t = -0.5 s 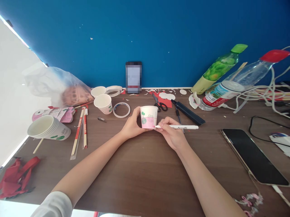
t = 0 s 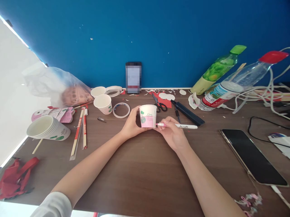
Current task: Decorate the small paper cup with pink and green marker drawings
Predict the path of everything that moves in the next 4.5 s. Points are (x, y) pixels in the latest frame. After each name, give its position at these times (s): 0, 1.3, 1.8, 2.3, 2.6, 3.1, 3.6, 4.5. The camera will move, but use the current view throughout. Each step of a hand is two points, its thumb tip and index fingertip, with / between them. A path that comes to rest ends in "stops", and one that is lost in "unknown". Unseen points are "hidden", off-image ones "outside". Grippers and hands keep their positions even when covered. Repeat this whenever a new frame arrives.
right hand: (163, 119)/(167, 126) (157, 123)/(159, 122) (157, 124)/(157, 122) (155, 124)/(156, 124) (155, 126)/(156, 125) (154, 128)/(156, 128) (159, 122)/(160, 123) (158, 121)/(159, 122)

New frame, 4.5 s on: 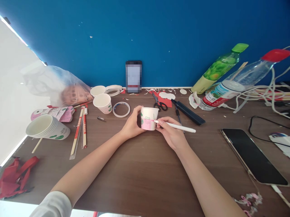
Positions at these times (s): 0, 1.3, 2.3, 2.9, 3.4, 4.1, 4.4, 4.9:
right hand: (158, 120)/(159, 121) (155, 126)/(157, 127) (159, 120)/(160, 122) (158, 121)/(160, 123) (157, 123)/(159, 125) (155, 126)/(159, 128) (154, 128)/(157, 130) (163, 117)/(162, 117)

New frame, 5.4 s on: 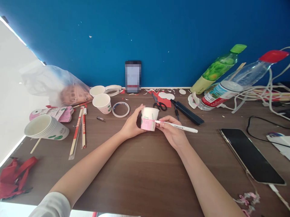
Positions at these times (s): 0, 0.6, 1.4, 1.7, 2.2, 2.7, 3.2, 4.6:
right hand: (159, 122)/(161, 122) (158, 123)/(161, 124) (158, 125)/(161, 126) (158, 127)/(162, 128) (158, 128)/(161, 129) (159, 121)/(163, 128) stops

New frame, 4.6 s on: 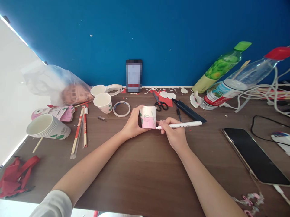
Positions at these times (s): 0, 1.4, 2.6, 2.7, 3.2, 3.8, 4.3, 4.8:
right hand: (160, 120)/(164, 130) (160, 120)/(163, 122) (157, 124)/(161, 127) (156, 125)/(161, 128) (162, 119)/(164, 123) (159, 122)/(162, 124) (157, 124)/(161, 127) (155, 127)/(160, 131)

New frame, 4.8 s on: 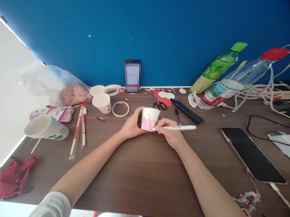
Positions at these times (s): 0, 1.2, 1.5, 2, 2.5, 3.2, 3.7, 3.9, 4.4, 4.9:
white marker with pink tip: (174, 128) (181, 128) (179, 128) (179, 128) (180, 128) (178, 128) stops
right hand: (154, 127)/(159, 131) (161, 120)/(165, 125) (159, 121)/(163, 124) (159, 121)/(163, 124) (159, 121)/(163, 124) (157, 123)/(162, 128) (161, 119)/(165, 127) (160, 118)/(163, 123) (157, 121)/(162, 128) (161, 117)/(163, 125)

